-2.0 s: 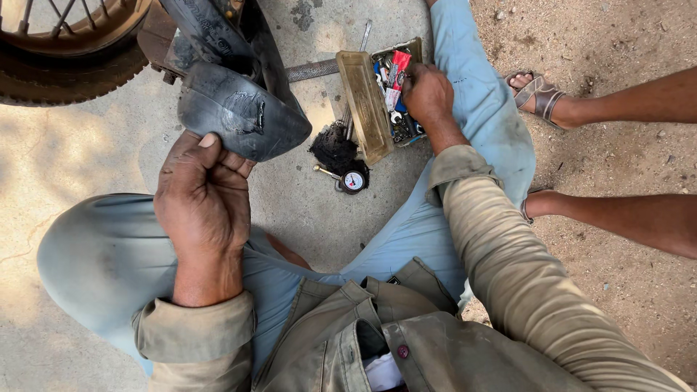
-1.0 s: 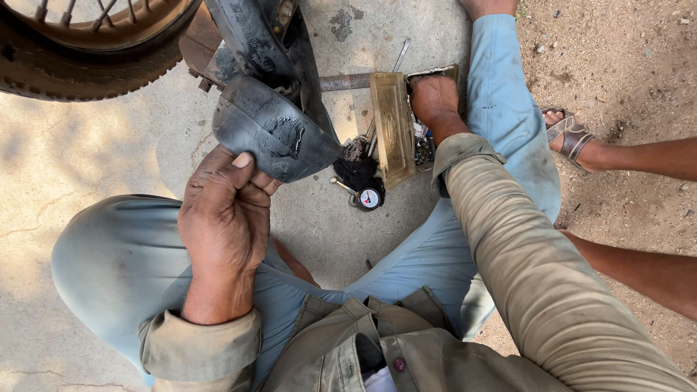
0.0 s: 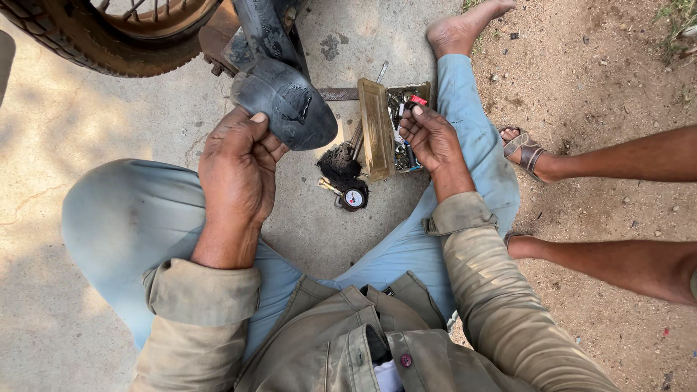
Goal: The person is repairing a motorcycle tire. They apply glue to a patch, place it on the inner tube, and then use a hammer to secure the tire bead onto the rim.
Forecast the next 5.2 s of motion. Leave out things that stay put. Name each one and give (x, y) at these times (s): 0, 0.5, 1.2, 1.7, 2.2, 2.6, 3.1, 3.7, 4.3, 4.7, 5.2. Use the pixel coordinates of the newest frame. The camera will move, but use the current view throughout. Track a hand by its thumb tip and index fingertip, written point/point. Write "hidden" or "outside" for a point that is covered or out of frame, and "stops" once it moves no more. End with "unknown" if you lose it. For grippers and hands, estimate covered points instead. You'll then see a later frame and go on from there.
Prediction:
small plastic toolbox with hinged lid: (392, 128) (391, 127) (390, 105) (396, 118) (366, 118) stops
round tire patch: (406, 109) hidden hidden hidden (361, 134) (343, 148) stops
left hand: (256, 116)/(264, 114) (248, 116)/(263, 104) (244, 109)/(257, 104) (264, 117)/(262, 126) (316, 150)/(293, 111) (327, 150)/(302, 107) (330, 153)/(295, 102) (332, 151)/(301, 104) (328, 151)/(299, 107) (327, 152)/(306, 111) (328, 154)/(304, 112)
right hand: (418, 110)/(413, 106) (424, 117)/(428, 123) (327, 102)/(329, 96) (392, 137)/(396, 135) (363, 138)/(360, 119) (354, 133)/(350, 132) (349, 129)/(344, 130) (347, 132)/(345, 129) (342, 136)/(345, 129) stops

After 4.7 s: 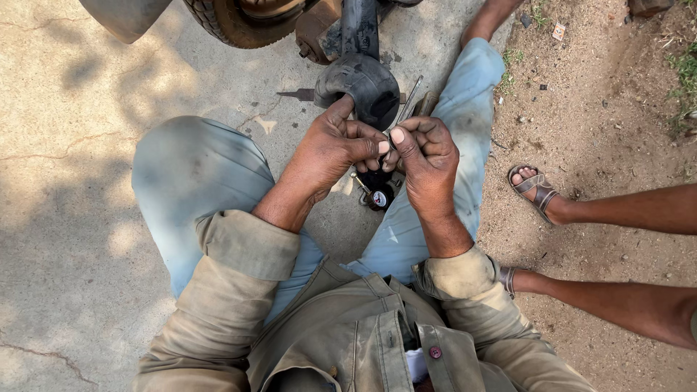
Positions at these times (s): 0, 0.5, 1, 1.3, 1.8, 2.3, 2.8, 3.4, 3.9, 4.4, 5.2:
black rubber inner tube: (359, 81) (359, 81) (359, 81) (353, 84) (353, 86) (325, 79) (344, 71) (345, 74) (350, 78) (343, 77) (344, 74)
round tire patch: (389, 144) (388, 143) (381, 145) (372, 146) (377, 144) (337, 125) (365, 129) (374, 137) (373, 142) (364, 135) (362, 134)
left hand: (381, 143)/(363, 104) (381, 146)/(360, 105) (374, 148)/(355, 101) (371, 148)/(357, 105) (367, 154)/(364, 117) (326, 129)/(316, 72) (351, 138)/(332, 80) (360, 133)/(326, 82) (363, 139)/(334, 88) (357, 134)/(327, 84) (348, 136)/(328, 86)
right hand: (399, 133)/(403, 126) (395, 137)/(401, 130) (389, 136)/(392, 129) (388, 143)/(381, 144) (398, 136)/(396, 135) (411, 156)/(409, 151) (383, 129)/(377, 120) (386, 142)/(389, 123) (382, 136)/(388, 117) (379, 135)/(371, 133) (371, 137)/(367, 125)

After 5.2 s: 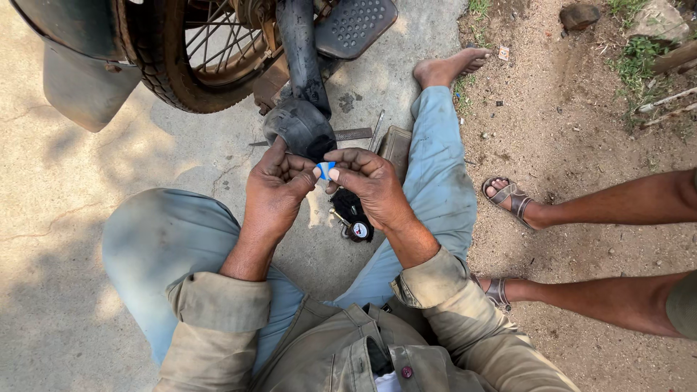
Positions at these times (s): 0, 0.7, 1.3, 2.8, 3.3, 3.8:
black rubber inner tube: (301, 120) (303, 124) (303, 126) (319, 144) stops
round tire patch: (326, 170) (332, 168) (360, 138) (347, 104) (351, 101) (380, 140)
blue backing film piece: hidden hidden (364, 139) (356, 100) (361, 97) (389, 135)
left hand: (314, 174)/(289, 131) (321, 173)/(290, 134) (335, 185)/(293, 131) (302, 143)/(317, 133) (304, 142)/(326, 138) (303, 140)/(319, 128)
right hand: (333, 172)/(328, 161) (339, 167)/(340, 159) (370, 141)/(371, 132) (355, 111)/(359, 108) (359, 109)/(363, 106) (390, 144)/(391, 135)

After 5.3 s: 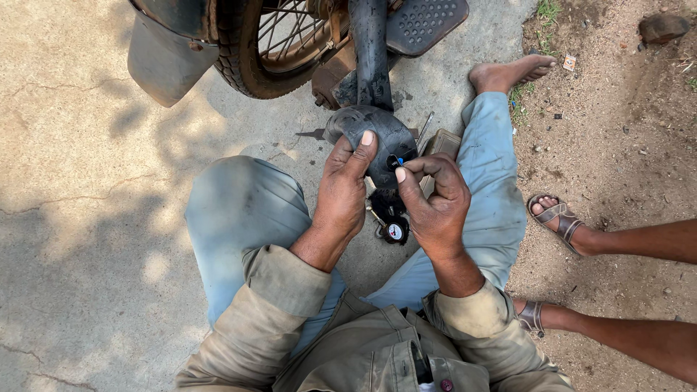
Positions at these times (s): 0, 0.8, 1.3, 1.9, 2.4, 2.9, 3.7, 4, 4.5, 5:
black rubber inner tube: (374, 133) (371, 133) (368, 133) (367, 131) (364, 137) (372, 136) (368, 137) (369, 134) (374, 134) (375, 147)
blue backing film piece: (400, 161) (402, 154) (397, 157) (394, 158) (392, 158) (401, 162) (406, 203) hidden hidden hidden
left hand: (365, 136)/(380, 129) (366, 139)/(381, 134) (387, 164)/(380, 139) (382, 159)/(379, 140) (375, 158)/(373, 141) (366, 138)/(374, 131) (355, 132)/(366, 125) (354, 130)/(365, 143) (357, 131)/(366, 150) (378, 147)/(384, 138)
right hand: (400, 172)/(408, 169) (404, 168)/(409, 165) (400, 168)/(403, 165) (395, 170)/(398, 170) (393, 168)/(397, 170) (402, 171)/(404, 170) (409, 206)/(413, 198) (405, 189)/(416, 171) (388, 150)/(386, 142) (403, 156)/(397, 151)

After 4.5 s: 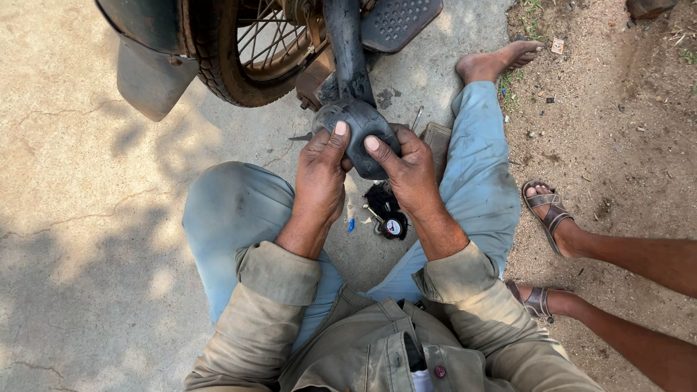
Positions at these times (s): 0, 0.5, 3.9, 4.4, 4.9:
black rubber inner tube: (357, 128) (359, 141) hidden hidden outside
heavy steel tire lever: hidden hidden (400, 146) (475, 98) (585, 44)
left hand: (340, 126)/(351, 145) (361, 141)/(369, 131) unknown
right hand: (373, 142)/(372, 135) (387, 147)/(381, 142) (394, 153)/(403, 160) (471, 88)/(469, 91) outside

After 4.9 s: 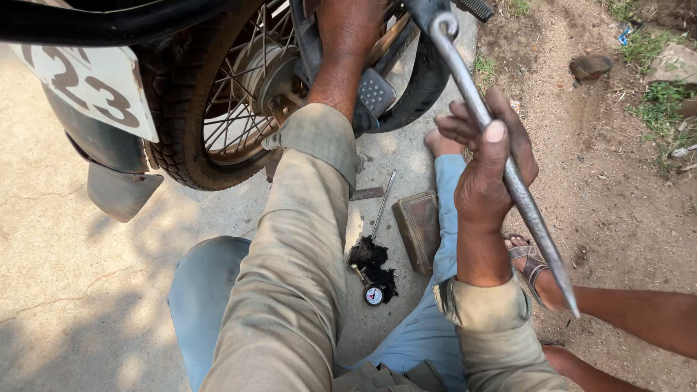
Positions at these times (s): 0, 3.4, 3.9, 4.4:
black rubber inner tube: (419, 82) hidden hidden (408, 104)
heavy steel tire lever: (503, 163) (490, 137) (480, 123) (485, 144)
right hand: (492, 127)/(488, 93) (460, 38)/(446, 11) (443, 28)/(433, 3) (447, 50)/(436, 14)

